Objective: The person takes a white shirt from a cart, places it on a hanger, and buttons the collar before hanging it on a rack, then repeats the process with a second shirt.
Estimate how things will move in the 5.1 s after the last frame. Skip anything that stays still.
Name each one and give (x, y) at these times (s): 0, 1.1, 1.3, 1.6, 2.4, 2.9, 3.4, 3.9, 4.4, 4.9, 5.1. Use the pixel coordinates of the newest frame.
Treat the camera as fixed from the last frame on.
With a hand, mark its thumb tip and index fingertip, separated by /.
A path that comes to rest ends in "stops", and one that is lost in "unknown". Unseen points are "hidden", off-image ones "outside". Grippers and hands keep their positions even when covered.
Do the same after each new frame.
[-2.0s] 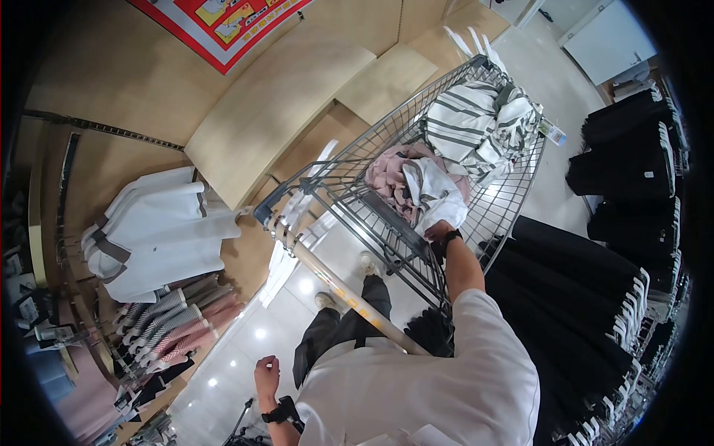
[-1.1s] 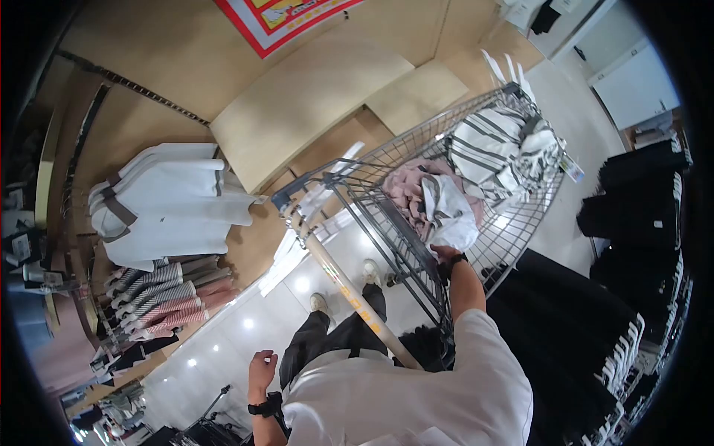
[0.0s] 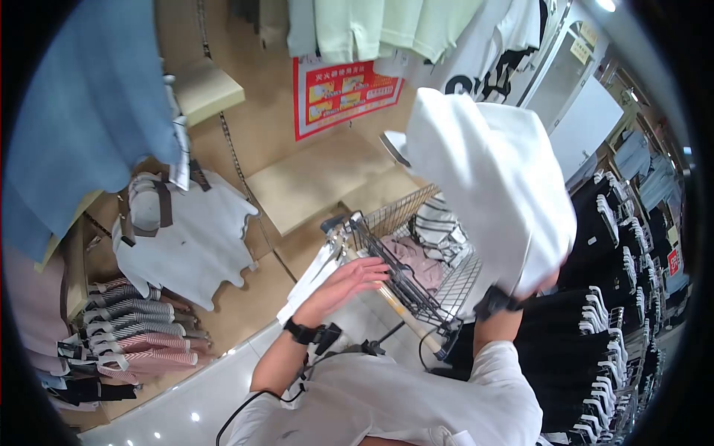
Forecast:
white polo shirt with brown collar: (496, 184) (203, 375) (226, 392) (225, 394) (228, 387) (236, 391) (193, 410) (195, 395) (222, 381) (214, 406) (212, 413)
left hand: (363, 270)/(379, 261) (226, 382)/(211, 355) (260, 391)/(256, 370) (259, 398)/(250, 378) (196, 398)/(161, 360) (222, 405)/(214, 387) (170, 424)/(159, 414) (188, 413)/(177, 400) (186, 409)/(180, 402) (191, 404)/(191, 403) (192, 408)/(192, 406)
right hand: (547, 242)/(535, 211) (276, 335)/(276, 330) (240, 378)/(231, 374) (224, 372)/(211, 361) (221, 350)/(200, 348) (213, 377)/(199, 367) (218, 393)/(198, 378) (216, 378)/(195, 366) (255, 367)/(250, 360) (316, 288)/(322, 288) (320, 279)/(323, 280)

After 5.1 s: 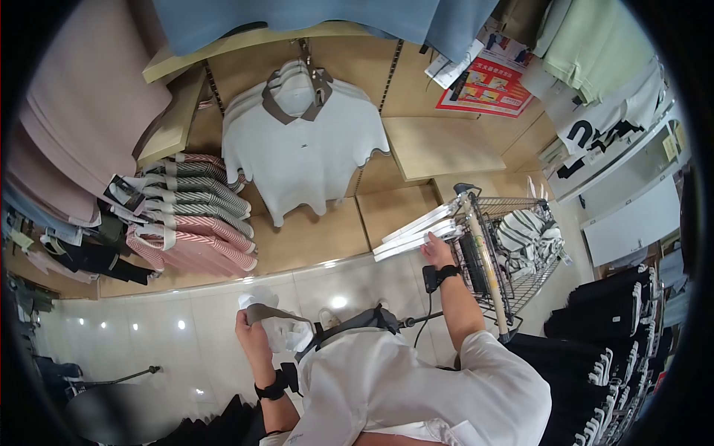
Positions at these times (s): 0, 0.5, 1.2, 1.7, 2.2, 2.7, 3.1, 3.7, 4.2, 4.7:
white polo shirt with brown collar: (279, 326) (289, 313) (286, 276) (258, 258) (229, 253) (272, 260) (261, 267) (288, 273) (311, 268) (298, 278)
white hanger with metal hook: (417, 242) (459, 254) (366, 289) (265, 227) (316, 255) (296, 216) (271, 212) (264, 224) (278, 231) (268, 242)
left hand: (256, 313)/(257, 311) (266, 309)/(266, 307) (265, 259)/(259, 248) (327, 294)/(308, 270) (307, 278)/(288, 243) (262, 238)/(229, 222) (233, 248)/(199, 227) (209, 260)/(199, 251) (226, 261)/(207, 241) (221, 265)/(212, 242)
right hand: (429, 232)/(428, 235) (450, 256)/(445, 264) (413, 313)/(414, 307) (360, 278)/(359, 274) (359, 276)/(358, 272) (346, 272)/(360, 260) (302, 261)/(307, 253) (394, 204)/(391, 214) (424, 217)/(419, 207) (411, 230)/(402, 220)

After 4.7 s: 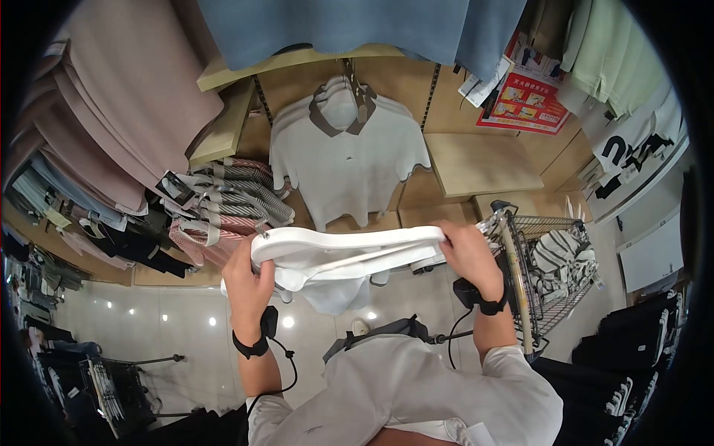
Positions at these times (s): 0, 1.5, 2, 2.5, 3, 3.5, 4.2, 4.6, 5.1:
white polo shirt with brown collar: (335, 277) (349, 238) (359, 203) (363, 185) (364, 193) (363, 206) (366, 203) stops
white hanger with metal hook: (310, 242) (361, 189) (358, 164) (357, 162) (358, 167) (352, 175) (354, 172) stops
left hand: (265, 259)/(259, 238) (308, 214)/(304, 193) (322, 195)/(307, 186) (332, 196)/(319, 193) (349, 196)/(340, 192) (358, 228)/(356, 236) (364, 232)/(361, 233) (369, 228)/(367, 227) (370, 229)/(368, 228)
right hand: (443, 241)/(436, 231) (391, 213)/(404, 208) (385, 181)/(394, 177) (407, 176)/(416, 173) (372, 209)/(376, 209) (378, 223)/(376, 226) stops

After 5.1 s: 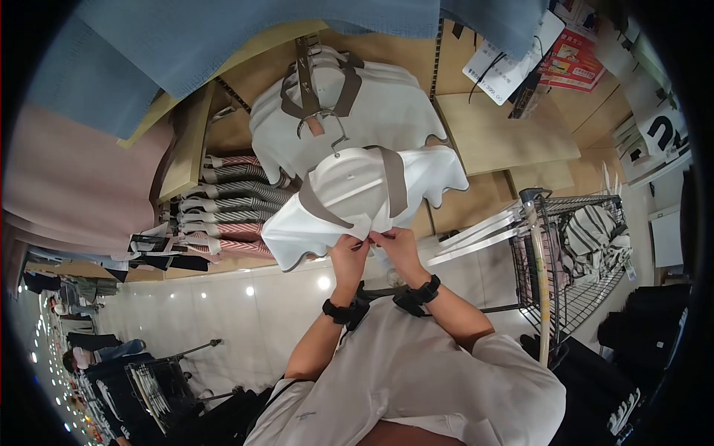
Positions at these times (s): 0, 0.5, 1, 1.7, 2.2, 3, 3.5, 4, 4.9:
left hand: (368, 239)/(365, 238) (361, 228)/(339, 229) (362, 221)/(359, 227) (373, 227)/(369, 231) (374, 236)/(371, 232) (379, 242)/(375, 238) (370, 215)/(365, 209) (372, 214)/(370, 215) (378, 221)/(373, 224)
right hand: (374, 233)/(374, 235) (379, 232)/(379, 232) (376, 237)/(377, 239) (379, 228)/(383, 227) (381, 235)/(382, 233) (392, 225)/(396, 219) (399, 222)/(403, 217) (388, 223)/(392, 217) (386, 230)/(385, 222)

